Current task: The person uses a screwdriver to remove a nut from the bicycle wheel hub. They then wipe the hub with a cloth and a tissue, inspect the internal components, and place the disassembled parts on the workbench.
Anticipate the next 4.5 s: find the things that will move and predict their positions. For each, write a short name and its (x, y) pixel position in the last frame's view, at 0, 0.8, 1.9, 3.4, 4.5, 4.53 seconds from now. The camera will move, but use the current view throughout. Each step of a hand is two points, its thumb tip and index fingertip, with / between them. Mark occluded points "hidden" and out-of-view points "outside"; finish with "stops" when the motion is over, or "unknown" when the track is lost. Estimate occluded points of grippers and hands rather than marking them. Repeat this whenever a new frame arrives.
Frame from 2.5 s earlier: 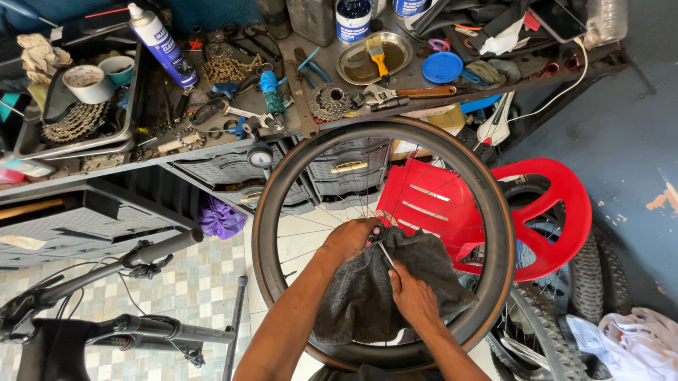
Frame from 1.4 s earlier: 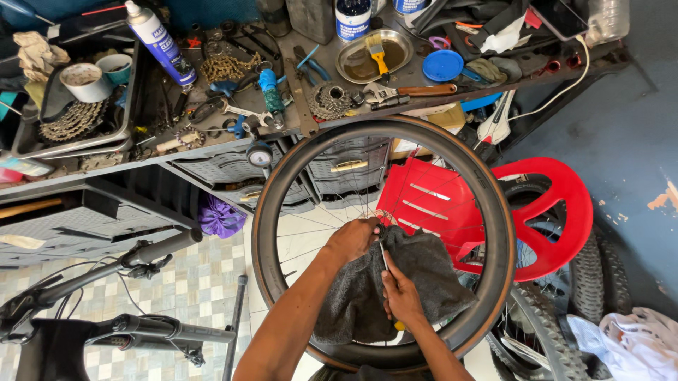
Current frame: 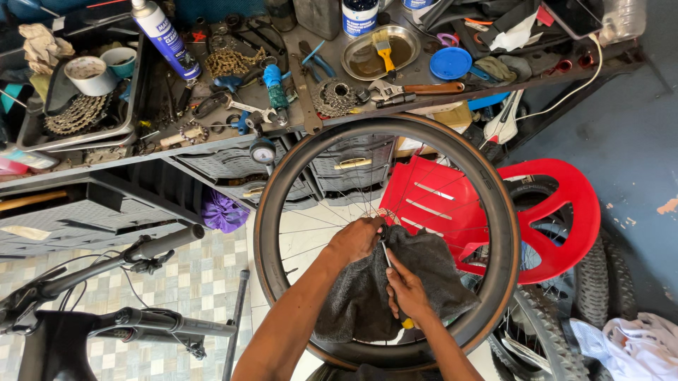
yellow and grey screwdriver: (394, 280) (390, 269) (427, 256) (443, 73) stops
black bicycle wheel: (385, 240) (385, 240) (383, 237) (373, 232) (380, 235) (380, 235)
left hand: (373, 238)/(378, 227) (375, 239)/(376, 227) (374, 252)/(363, 222) (367, 292)/(375, 278) (362, 300)/(370, 289) (362, 299)/(370, 289)
right hand: (387, 272)/(387, 252) (386, 273)/(389, 250) (422, 261)/(431, 237) (384, 188)/(385, 177) (385, 227)/(388, 224) (385, 225)/(387, 223)

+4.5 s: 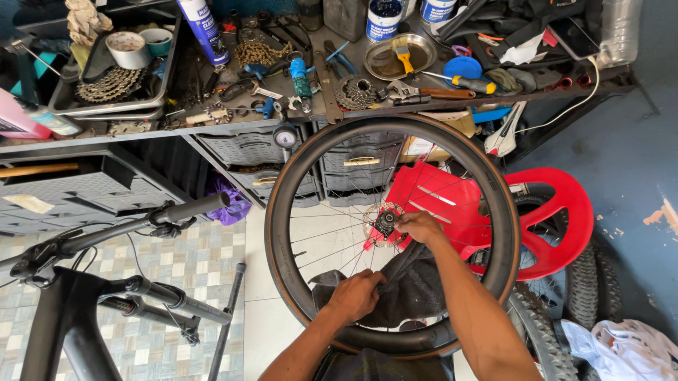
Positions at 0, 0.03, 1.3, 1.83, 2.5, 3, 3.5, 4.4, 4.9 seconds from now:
dark grey cloth: (397, 291) (397, 291) (387, 256) (381, 260) (421, 226) (454, 255) (431, 255) stops
worn black freehub body: hidden hidden hidden hidden hidden hidden hidden (431, 248) (424, 233)
black bicycle wheel: (391, 233) (391, 233) (389, 228) (389, 230) (389, 240) (401, 241) (400, 249) stops
left hand: (374, 290)/(382, 281) (374, 290)/(381, 281) (377, 251)/(376, 249) (377, 242)/(369, 199) (377, 259)/(368, 219) (385, 268)/(376, 237) (410, 293)/(405, 277) (416, 277)/(407, 253) (422, 258)/(418, 229)
right hand: (395, 226)/(397, 224) (395, 224)/(396, 223) (387, 221)/(409, 202) (382, 220)/(394, 215) (437, 214)/(451, 204) (501, 257)/(485, 236) (442, 271)/(437, 243) (441, 269)/(440, 241) (434, 254)/(431, 244)

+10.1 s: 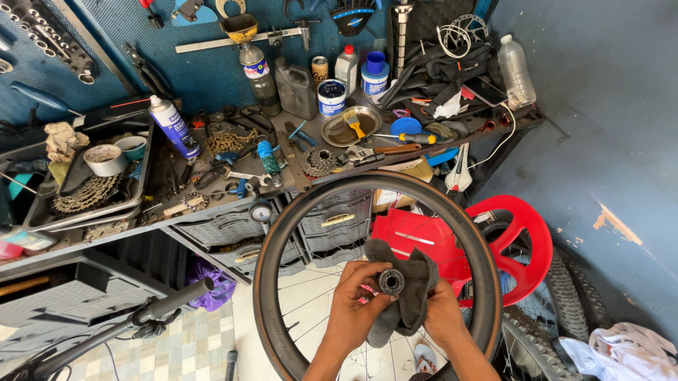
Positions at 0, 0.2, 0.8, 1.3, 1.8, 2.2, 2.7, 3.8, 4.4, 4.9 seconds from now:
dark grey cloth: (408, 291) (408, 291) (407, 292) (407, 292) (401, 283) (397, 283) (355, 269) (203, 200) (206, 192) (206, 192)
worn black freehub body: (391, 282) (391, 281) (389, 278) (390, 281) (388, 291) (390, 289) (327, 241) (206, 185) (218, 167) (218, 167)
white tissue: (449, 106) (449, 106) (449, 106) (449, 106) (449, 106) (449, 106) (449, 106) (458, 104) (463, 106) (456, 106)
black bicycle wheel: (377, 289) (377, 289) (377, 289) (377, 289) (377, 289) (377, 289) (377, 289) (377, 289) (377, 289) (387, 273)
left hand: (395, 300)/(390, 268) (394, 300)/(390, 267) (394, 298)/(389, 266) (394, 301)/(389, 268) (388, 300)/(388, 276) (386, 299)/(386, 274) (338, 249)/(321, 226) (215, 199)/(191, 182) (352, 185)/(348, 171) (445, 156)/(443, 149)
right hand: (402, 294)/(399, 281) (402, 294)/(398, 281) (401, 293)/(398, 281) (401, 294)/(398, 281) (398, 289)/(395, 274) (397, 288)/(393, 278) (365, 269)/(360, 253) (448, 125)/(477, 104) (471, 110)/(472, 114) (449, 113)/(471, 106)

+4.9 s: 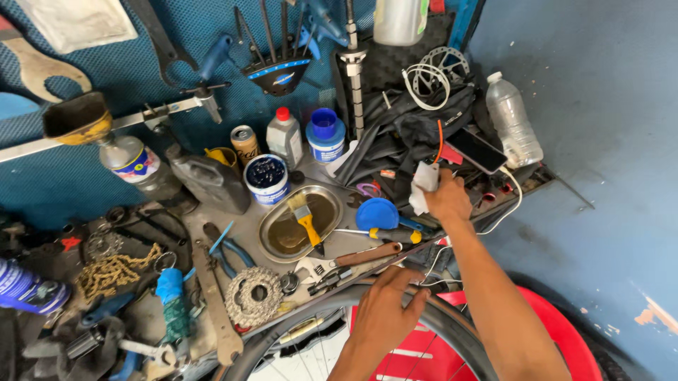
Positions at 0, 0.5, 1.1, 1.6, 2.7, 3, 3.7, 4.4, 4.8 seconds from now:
white tissue: (425, 186) (418, 190) (378, 357) outside hidden hidden outside outside outside
shiny black freehub body: hidden hidden (393, 312) outside outside outside outside outside outside
black bicycle wheel: (366, 370) (356, 366) outside stops
left hand: (425, 295)/(420, 279) (410, 303)/(407, 290) (359, 319)/(357, 273) outside outside outside outside outside outside
right hand: (416, 188)/(441, 175) (411, 185)/(434, 170) (382, 319)/(387, 281) outside outside outside outside outside (424, 330)/(422, 328)

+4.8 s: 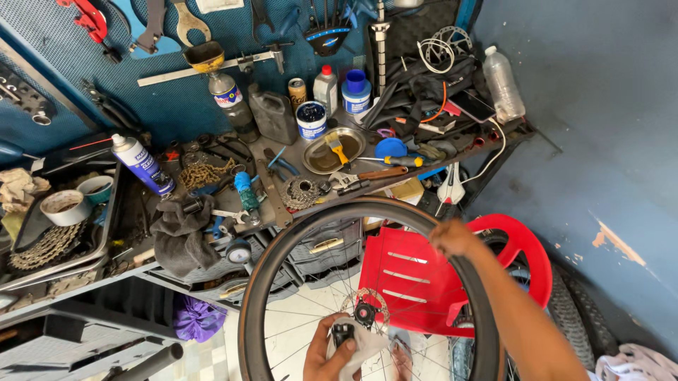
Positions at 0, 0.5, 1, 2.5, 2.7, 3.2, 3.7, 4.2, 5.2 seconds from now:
white tissue: (362, 345) (371, 307) (381, 337) (365, 363) (371, 380) outside outside outside outside
shiny black freehub body: (343, 336) (362, 288) (397, 314) (398, 321) (394, 337) (383, 336) (372, 357) (363, 363) (389, 347)
left hand: (352, 342)/(346, 317) (359, 293)/(361, 275) (362, 309)/(360, 312) (357, 333)/(353, 301) (387, 363)/(381, 316) (375, 353)/(376, 323) (350, 369)/(381, 336) (339, 376)/(375, 338) (387, 377)/(379, 324)
right hand: (431, 236)/(430, 236) (400, 229)/(396, 220) (380, 330)/(399, 299) (408, 333)/(404, 312) (426, 317)/(403, 327) (411, 366)/(404, 316) (438, 378)/(432, 354) (477, 355)/(474, 330) (403, 373)/(405, 327)

